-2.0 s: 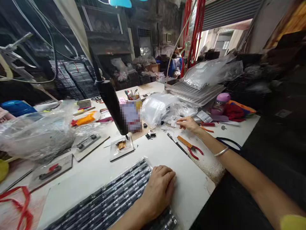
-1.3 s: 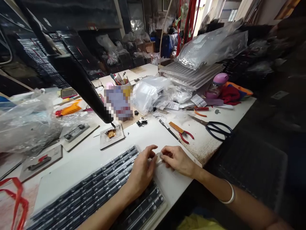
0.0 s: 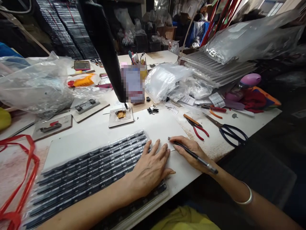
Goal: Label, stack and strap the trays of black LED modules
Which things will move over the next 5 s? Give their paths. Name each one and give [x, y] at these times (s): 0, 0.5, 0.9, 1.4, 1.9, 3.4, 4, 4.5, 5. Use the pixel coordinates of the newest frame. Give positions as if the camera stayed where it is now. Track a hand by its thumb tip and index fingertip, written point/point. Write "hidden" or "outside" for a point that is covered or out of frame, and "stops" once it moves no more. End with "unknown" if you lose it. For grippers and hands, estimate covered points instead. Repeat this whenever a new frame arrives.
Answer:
black pen: [193, 155] [196, 142] [195, 145] [194, 147] [194, 147] [195, 148] [195, 143] [195, 144] [194, 147]
right hand: [176, 146]/[172, 141] [172, 142]/[174, 143] [172, 144]/[176, 149] stops

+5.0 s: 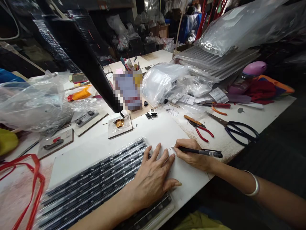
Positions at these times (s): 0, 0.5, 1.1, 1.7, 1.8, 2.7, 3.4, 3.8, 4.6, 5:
black pen: [197, 151] [198, 151] [198, 148] [206, 148] [203, 149] [200, 148] [198, 152] stops
right hand: [175, 148]/[179, 154] [176, 149]/[181, 154] [176, 148]/[181, 153] [178, 145]/[179, 148] [177, 145]/[177, 146] [176, 148]/[178, 153] [174, 153]/[178, 158] [174, 153]/[178, 159] [175, 153]/[181, 159] [175, 152]/[181, 158]

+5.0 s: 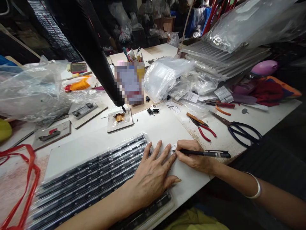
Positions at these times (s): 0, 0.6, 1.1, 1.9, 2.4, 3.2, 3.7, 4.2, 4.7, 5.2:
black pen: [201, 153] [201, 153] [203, 153] [205, 150] [204, 153] [205, 151] [206, 145] [206, 149] stops
right hand: [177, 151]/[183, 157] [178, 151]/[184, 156] [178, 149]/[184, 156] [180, 149]/[184, 155] [179, 148]/[185, 155] [180, 150]/[185, 155] [181, 147]/[180, 145] [182, 149]/[187, 153] stops

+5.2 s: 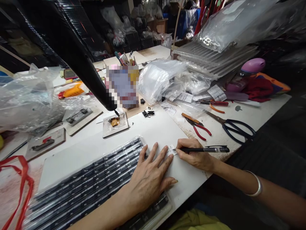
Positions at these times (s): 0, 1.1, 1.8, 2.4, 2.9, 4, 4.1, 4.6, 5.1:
black pen: [201, 149] [202, 149] [202, 151] [204, 149] [203, 150] [197, 149] [197, 151] [196, 157] [197, 157]
right hand: [177, 150]/[183, 154] [177, 150]/[182, 155] [177, 149]/[182, 155] [179, 149]/[183, 154] [178, 149]/[183, 154] [175, 153]/[178, 157] [174, 154]/[178, 159] [173, 155]/[178, 162] [173, 155]/[180, 163]

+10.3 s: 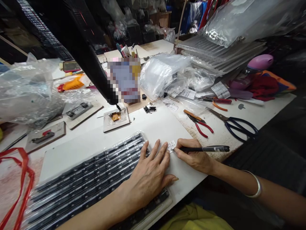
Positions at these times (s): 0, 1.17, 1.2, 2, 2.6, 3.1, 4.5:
black pen: [201, 149] [201, 149] [201, 149] [202, 149] [203, 137] [205, 146] [207, 147]
right hand: [177, 149]/[182, 155] [177, 149]/[183, 155] [177, 149]/[183, 155] [177, 149]/[184, 155] [180, 144]/[183, 145] [182, 148]/[186, 152] [182, 146]/[189, 153]

